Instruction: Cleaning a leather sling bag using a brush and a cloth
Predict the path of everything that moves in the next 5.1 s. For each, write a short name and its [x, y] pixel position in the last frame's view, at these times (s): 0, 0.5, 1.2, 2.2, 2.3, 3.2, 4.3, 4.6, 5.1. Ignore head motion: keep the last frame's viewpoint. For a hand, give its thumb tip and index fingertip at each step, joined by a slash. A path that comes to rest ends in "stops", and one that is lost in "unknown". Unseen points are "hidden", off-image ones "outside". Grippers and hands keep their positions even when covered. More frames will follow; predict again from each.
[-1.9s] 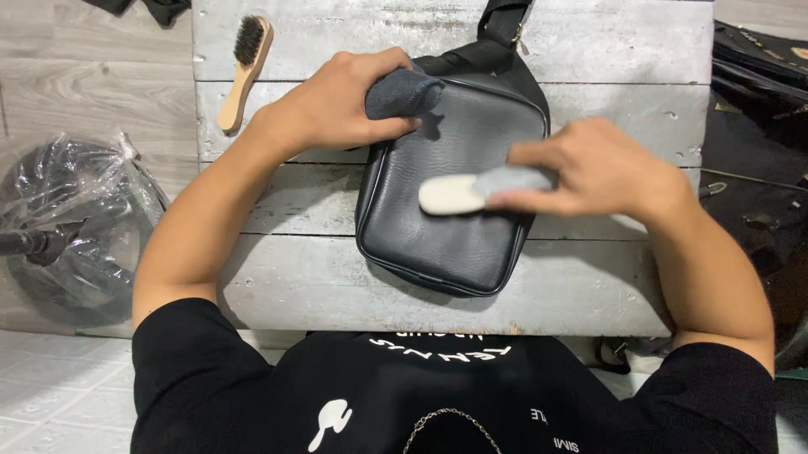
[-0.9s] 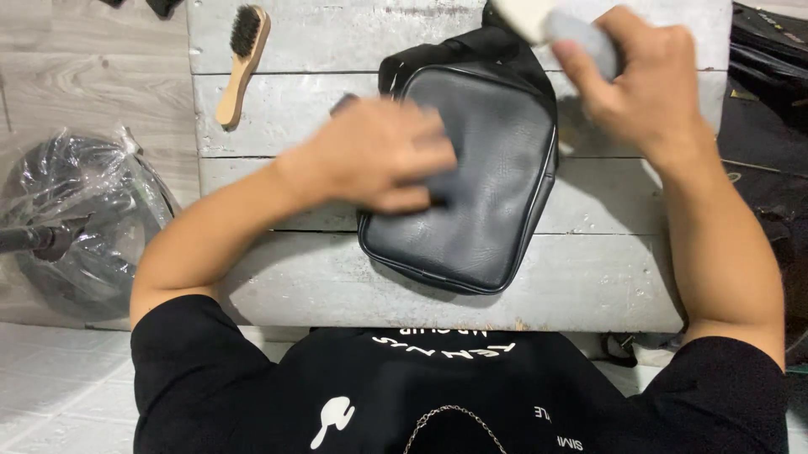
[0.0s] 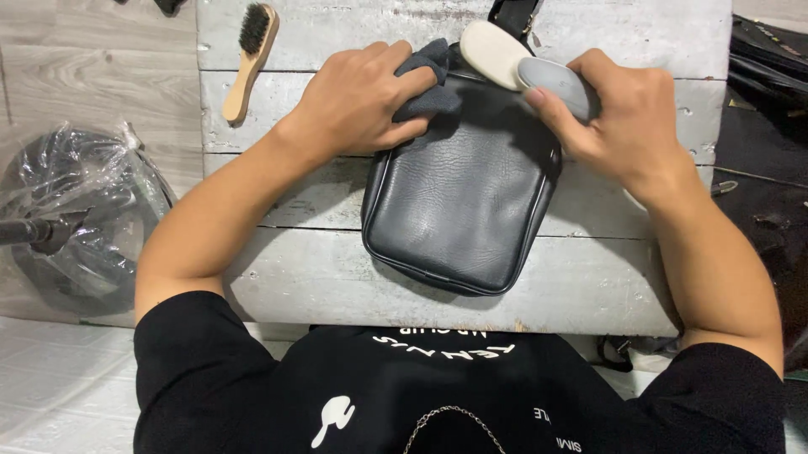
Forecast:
white brush with grey handle: [526, 73] [497, 135] [491, 162] [495, 151] [493, 155] [508, 137] [456, 226] [469, 160] [555, 54]
dark blue-grey cloth: [427, 86] [424, 83] [425, 84] [425, 82] [425, 82] [430, 83] [412, 72] [412, 58] [440, 182]
left hand: [427, 120]/[419, 82] [431, 123]/[417, 84] [431, 122]/[417, 83] [431, 121]/[417, 82] [431, 121]/[417, 83] [430, 139]/[431, 101] [429, 110]/[411, 61] [428, 89]/[411, 48] [433, 209]/[434, 184]
right hand: [536, 92]/[568, 84] [510, 152]/[546, 126] [510, 183]/[532, 167] [506, 170]/[554, 151] [506, 173]/[555, 153] [528, 161]/[528, 141] [471, 245]/[496, 218] [478, 182]/[529, 171] [566, 79]/[594, 99]

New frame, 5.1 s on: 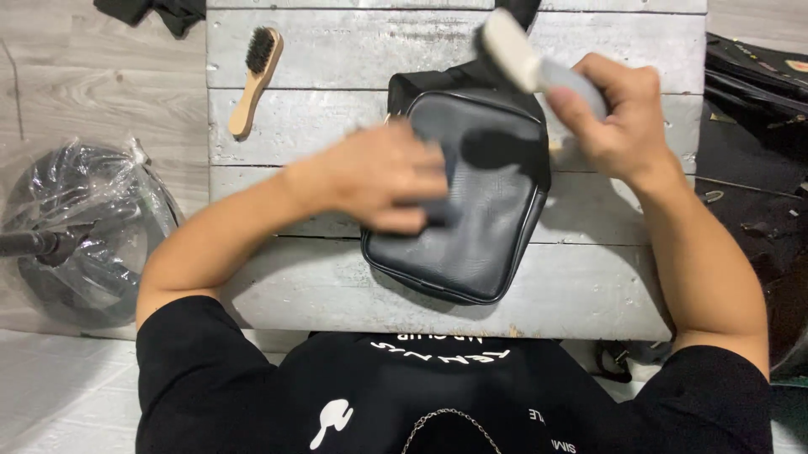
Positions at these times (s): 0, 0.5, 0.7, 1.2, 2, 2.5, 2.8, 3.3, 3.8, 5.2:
black leather sling bag: [457, 194] [455, 211] [461, 210] [463, 136] [463, 132] [459, 132] [461, 133] [462, 137] [466, 133] [461, 146]
white brush with grey handle: [543, 71] [505, 111] [513, 93] [504, 114] [468, 234] [502, 93] [504, 92] [504, 140] [507, 159] [484, 142]
dark blue-grey cloth: [437, 189] [432, 225] [435, 240] [407, 161] [404, 110] [437, 221] [443, 208] [405, 114] [406, 108] [411, 51]
left hand: [430, 215]/[431, 191] [429, 258]/[416, 224] [399, 338]/[439, 245] [393, 236]/[424, 136] [420, 130]/[409, 97] [440, 267]/[438, 237] [441, 249]/[433, 219] [419, 121]/[401, 102] [422, 114]/[399, 97] [427, 50]/[411, 42]
right hand: [554, 93]/[581, 112] [516, 132]/[549, 122] [523, 114]/[556, 109] [517, 137]/[547, 127] [489, 253]/[510, 228] [511, 115]/[553, 110] [513, 113]/[559, 111] [518, 160]/[550, 154] [517, 178]/[570, 173] [496, 158]/[490, 130]

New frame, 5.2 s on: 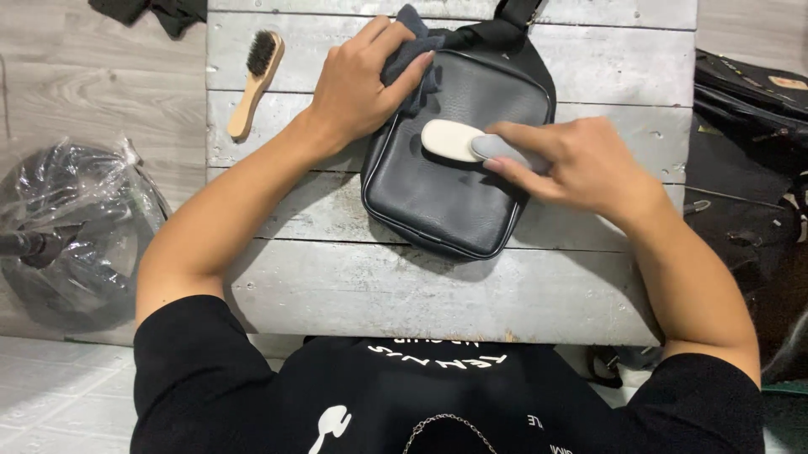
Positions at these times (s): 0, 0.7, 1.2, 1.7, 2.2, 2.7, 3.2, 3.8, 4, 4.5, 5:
black leather sling bag: [460, 151] [456, 151] [459, 157] [461, 160] [454, 165] [458, 163] [457, 161] [460, 173] stops
white brush with grey handle: [482, 148] [506, 103] [509, 108] [500, 84] [490, 123] [479, 142] [475, 168] [512, 83] [510, 86] [504, 113] [514, 100]
dark blue-grey cloth: [412, 58] [411, 61] [431, 62] [457, 187] [405, 60] [403, 64] [405, 62] [437, 117] [435, 141] [398, 61] [400, 61]
left hand: [428, 58]/[412, 49] [426, 59]/[411, 50] [444, 96]/[436, 75] [459, 208]/[450, 181] [419, 68]/[397, 60] [419, 67]/[397, 59] [418, 64]/[394, 58] [446, 131]/[439, 114] [450, 161]/[431, 138] [416, 70]/[389, 60] [419, 70]/[389, 62]
right hand: [494, 164]/[488, 136] [509, 117]/[510, 85] [522, 130]/[519, 93] [506, 101]/[508, 74] [497, 137]/[492, 102] [487, 164]/[477, 126] [492, 187]/[468, 154] [517, 98]/[520, 62] [515, 101]/[519, 68] [511, 131]/[508, 93] [516, 116]/[516, 81]

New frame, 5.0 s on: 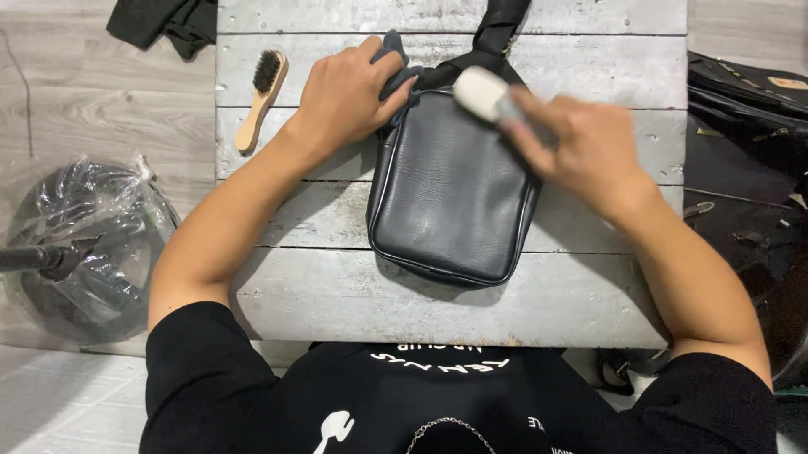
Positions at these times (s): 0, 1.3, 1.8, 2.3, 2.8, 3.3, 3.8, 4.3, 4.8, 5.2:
black leather sling bag: [456, 183] [456, 190] [453, 190] [456, 189] [454, 190] [458, 190] [429, 170] stops
white brush with grey handle: [508, 107] [502, 89] [488, 149] [524, 108] [561, 54] [552, 71] [519, 76] [504, 149] [518, 115] [541, 64]
dark blue-grey cloth: [398, 73] [416, 75] [410, 81] [412, 80] [460, 126] [423, 79] [389, 56] [421, 89] [424, 91] [494, 170]
left hand: [416, 81]/[387, 74] [434, 82]/[408, 71] [424, 79]/[405, 74] [426, 80]/[404, 75] [491, 137]/[482, 122] [444, 76]/[418, 65] [406, 78]/[388, 51] [443, 112]/[417, 77] [444, 105]/[415, 81] [491, 206]/[494, 170]
right hand: [510, 122]/[510, 89] [509, 108]/[525, 98] [495, 167]/[495, 141] [530, 123]/[566, 119] [562, 73]/[602, 78] [553, 89]/[593, 91] [508, 119]/[538, 119] [515, 170]/[500, 136] [530, 134]/[518, 102] [548, 87]/[549, 47]

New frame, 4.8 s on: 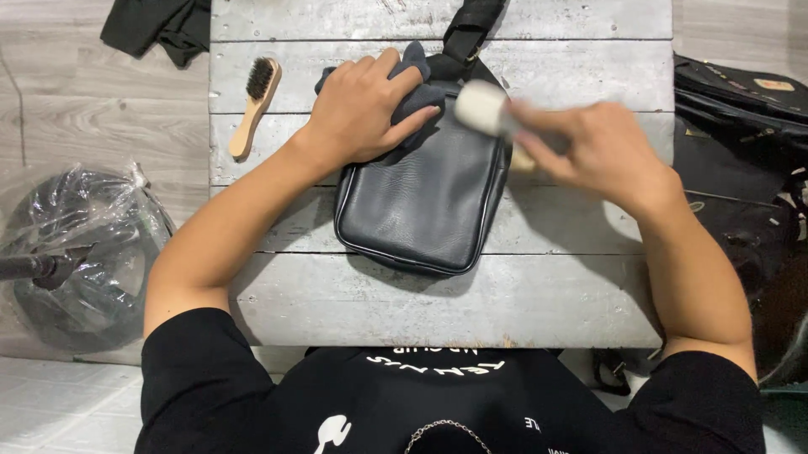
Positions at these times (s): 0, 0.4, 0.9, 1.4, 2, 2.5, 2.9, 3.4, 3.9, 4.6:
white brush with grey handle: [508, 119] [529, 69] [491, 160] [514, 116] [553, 105] [528, 84] [457, 178] [456, 203] [507, 98] [466, 153]
dark blue-grey cloth: [415, 96] [485, 172] [416, 75] [414, 72] [476, 148] [442, 105] [398, 56] [403, 53] [429, 134] [410, 93]
left hand: [436, 109]/[407, 86] [483, 208]/[486, 172] [433, 93]/[406, 69] [432, 89]/[410, 66] [480, 169]/[470, 141] [453, 107]/[449, 95] [419, 69]/[397, 52] [421, 69]/[398, 48] [436, 157]/[430, 131] [426, 113]/[403, 93]
right hand: [520, 137]/[508, 106] [536, 91]/[536, 52] [511, 180]/[488, 149] [526, 137]/[515, 110] [580, 128]/[566, 84] [542, 107]/[537, 69] [474, 197]/[452, 168] [476, 222]/[449, 193] [519, 120]/[513, 86] [478, 174]/[463, 137]

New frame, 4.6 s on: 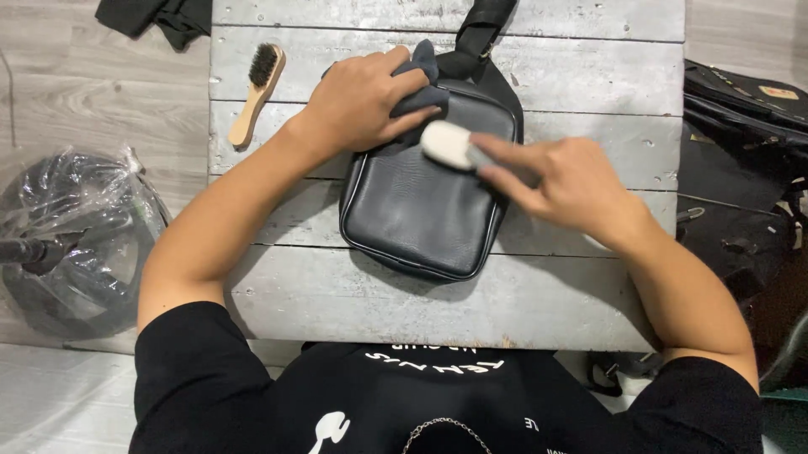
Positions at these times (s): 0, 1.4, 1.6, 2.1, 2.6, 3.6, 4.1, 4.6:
black leather sling bag: [432, 180] [437, 186] [430, 190] [427, 189] [431, 192] [435, 192] [469, 151] [476, 152]
white brush with grey handle: [475, 154] [522, 86] [498, 121] [455, 171] [491, 146] [490, 122] [563, 42] [481, 130]
dark blue-grey cloth: [419, 91] [454, 223] [403, 79] [389, 65] [422, 94] [330, 147] [379, 114] [411, 85]
left hand: [435, 111]/[411, 90] [446, 259]/[453, 229] [413, 103]/[397, 72] [408, 83]/[378, 65] [426, 128]/[418, 98] [395, 156]/[339, 139] [424, 98]/[386, 97] [421, 114]/[418, 78]
right hand: [487, 175]/[472, 138] [530, 109]/[528, 76] [510, 147]/[505, 110] [468, 192]/[453, 158] [514, 168]/[500, 133] [498, 141]/[523, 161] [561, 69]/[575, 99] [492, 153]/[483, 113]

